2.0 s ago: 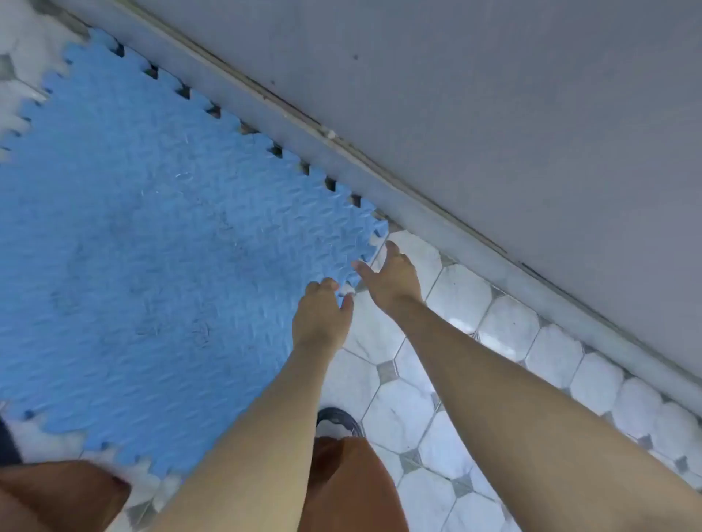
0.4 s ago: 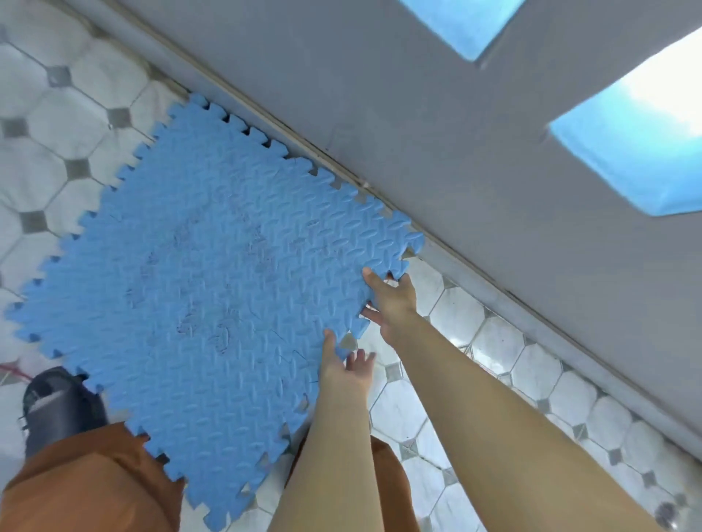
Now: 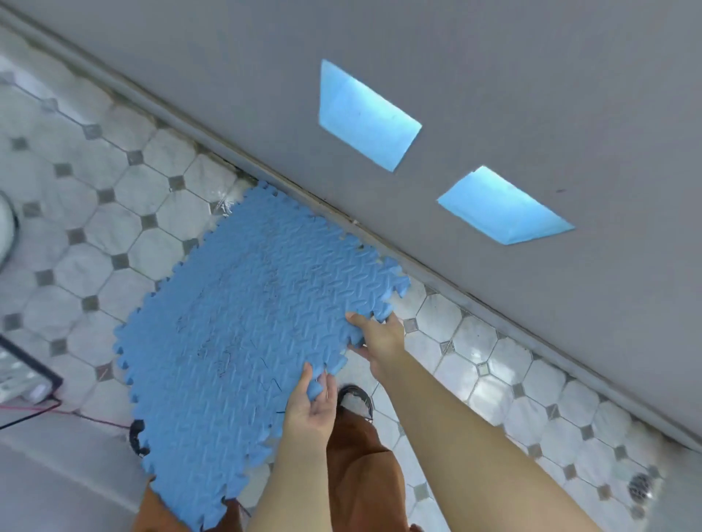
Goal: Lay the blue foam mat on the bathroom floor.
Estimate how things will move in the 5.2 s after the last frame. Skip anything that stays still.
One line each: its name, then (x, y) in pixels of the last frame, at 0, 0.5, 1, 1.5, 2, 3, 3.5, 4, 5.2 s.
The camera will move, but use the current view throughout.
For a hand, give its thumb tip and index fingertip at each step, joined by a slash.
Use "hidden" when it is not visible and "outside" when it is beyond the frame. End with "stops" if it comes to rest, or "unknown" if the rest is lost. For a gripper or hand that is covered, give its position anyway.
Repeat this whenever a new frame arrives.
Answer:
blue foam mat: (252, 324) (282, 380) (344, 336) (452, 370) outside outside outside (549, 503) hidden
left hand: (316, 363)/(317, 362) (355, 430)/(346, 424) (428, 460)/(402, 432) (528, 528)/(494, 481) outside outside (566, 512)/(561, 512) (531, 484)/(523, 442) (533, 499)/(567, 482)
right hand: (346, 317)/(360, 306) (415, 385)/(434, 373) (503, 475)/(503, 458) outside outside outside outside outside outside

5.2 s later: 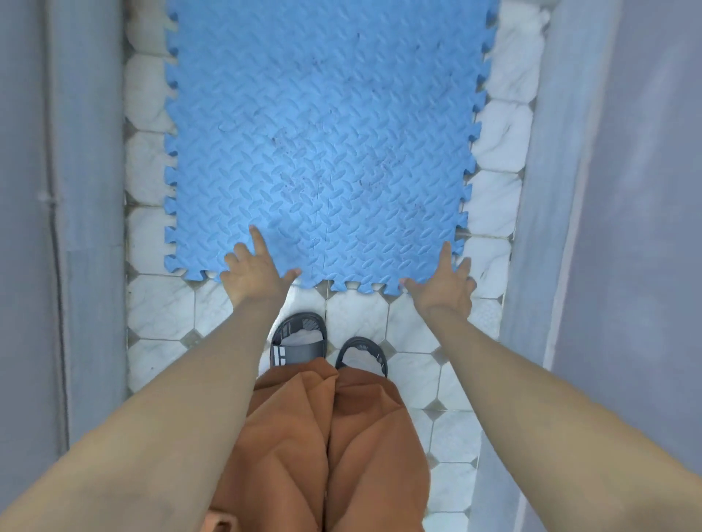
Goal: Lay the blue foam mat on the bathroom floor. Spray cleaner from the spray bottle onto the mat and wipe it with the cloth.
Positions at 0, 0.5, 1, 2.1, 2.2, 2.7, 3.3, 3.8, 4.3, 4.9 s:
dark blue cloth: hidden hidden hidden hidden hidden outside (203, 193) (212, 201) stops
orange spray bottle: hidden hidden hidden hidden hidden (555, 64) (369, 257) (342, 249) (358, 258) (404, 254)

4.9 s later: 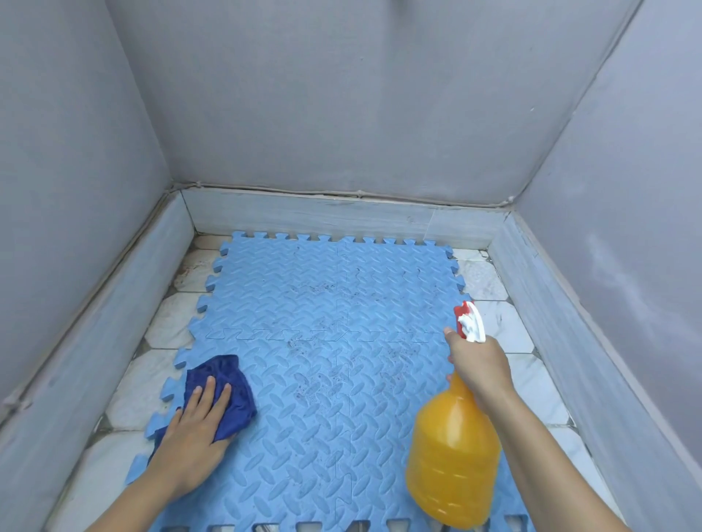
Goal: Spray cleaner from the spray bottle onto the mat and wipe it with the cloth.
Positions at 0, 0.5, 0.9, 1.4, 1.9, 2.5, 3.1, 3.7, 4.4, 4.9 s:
dark blue cloth: (217, 397) (216, 400) (214, 401) (217, 401) (215, 403) (215, 410) (215, 400) (352, 347) (577, 460) (520, 417)
orange spray bottle: (455, 439) (464, 465) outside outside outside outside outside outside outside outside
left hand: (236, 422)/(220, 377) (231, 424)/(223, 378) (225, 427)/(222, 378) (226, 432)/(220, 384) (230, 433)/(219, 387) (231, 446)/(220, 402) (209, 440)/(218, 391) (327, 359)/(336, 333) (526, 452)/(555, 432) (476, 418)/(499, 391)
right hand: (446, 327)/(450, 347) (431, 348)/(441, 373) (366, 445)/(389, 462) (462, 524)/(474, 527) (486, 468)/(497, 480) (378, 419)/(402, 450) (480, 401)/(486, 421) (634, 466)/(637, 483) outside outside

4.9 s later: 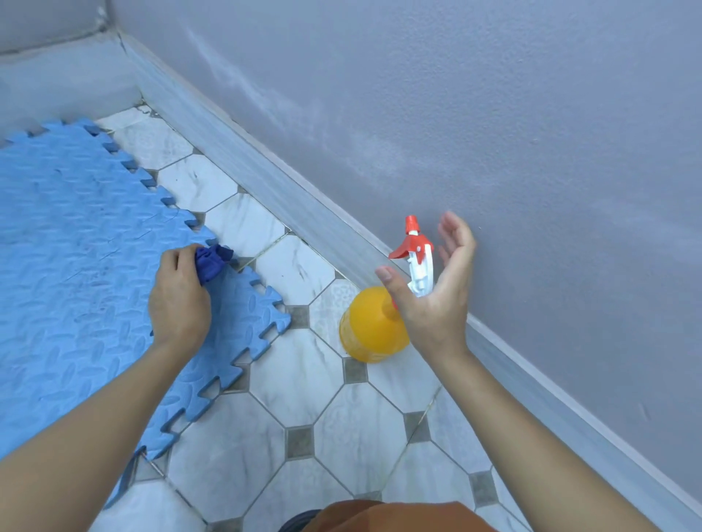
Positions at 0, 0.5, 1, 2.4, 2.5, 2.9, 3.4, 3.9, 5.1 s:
dark blue cloth: (211, 262) (96, 254) outside outside outside outside outside (105, 158) (24, 338)
left hand: (186, 289)/(193, 251) (75, 292)/(70, 244) outside outside outside outside (4, 284)/outside (102, 172)/(86, 139) (49, 373)/(16, 340)
right hand: (381, 261)/(442, 216) (185, 214)/(241, 125) (33, 300)/(39, 249) (73, 273)/(79, 252) (80, 280)/(77, 253) (79, 279)/(76, 254) (132, 239)/(121, 224) (137, 239)/(126, 225) (153, 238)/(126, 220)

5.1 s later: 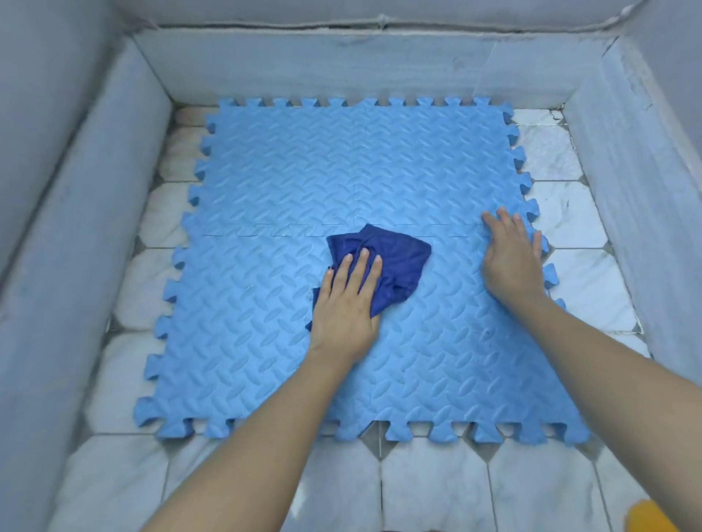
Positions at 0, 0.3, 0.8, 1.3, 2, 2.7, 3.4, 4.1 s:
dark blue cloth: (378, 267) (226, 279) (208, 288) (489, 295) (519, 200) (330, 250) (270, 276) (297, 210)
left hand: (376, 306)/(370, 262) (267, 308)/(240, 273) (218, 316)/(184, 300) (486, 335)/(496, 295) (513, 246)/(509, 214) (343, 295)/(324, 261) (297, 300)/(274, 262) (330, 237)/(310, 197)
right hand: (502, 245)/(490, 215) (473, 243)/(483, 217) (494, 273)/(488, 248) (554, 308)/(539, 271) (558, 310)/(542, 272) (551, 311)/(544, 269) (461, 299)/(482, 274) (456, 298)/(467, 265)

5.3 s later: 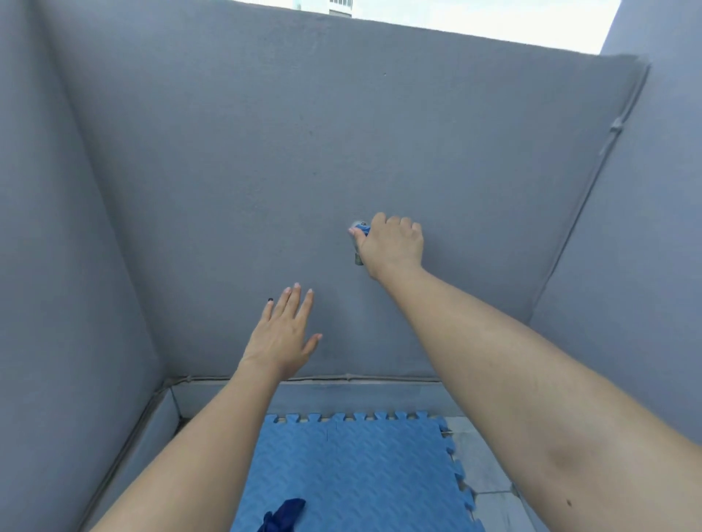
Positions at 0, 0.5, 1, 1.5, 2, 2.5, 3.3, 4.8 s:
dark blue cloth: (283, 517) (283, 517) (283, 517) (283, 517) (283, 517) outside (294, 443) outside
left hand: (319, 328)/(308, 284) (314, 321)/(299, 277) (303, 336)/(286, 290) (314, 345)/(298, 300) (274, 359)/(257, 311) outside (279, 449)/(272, 425) outside
right hand: (357, 227)/(384, 232) (355, 230)/(385, 234) (356, 228)/(385, 232) (356, 227)/(382, 232) (358, 232)/(377, 223) outside/(438, 518) outside/(439, 513) outside

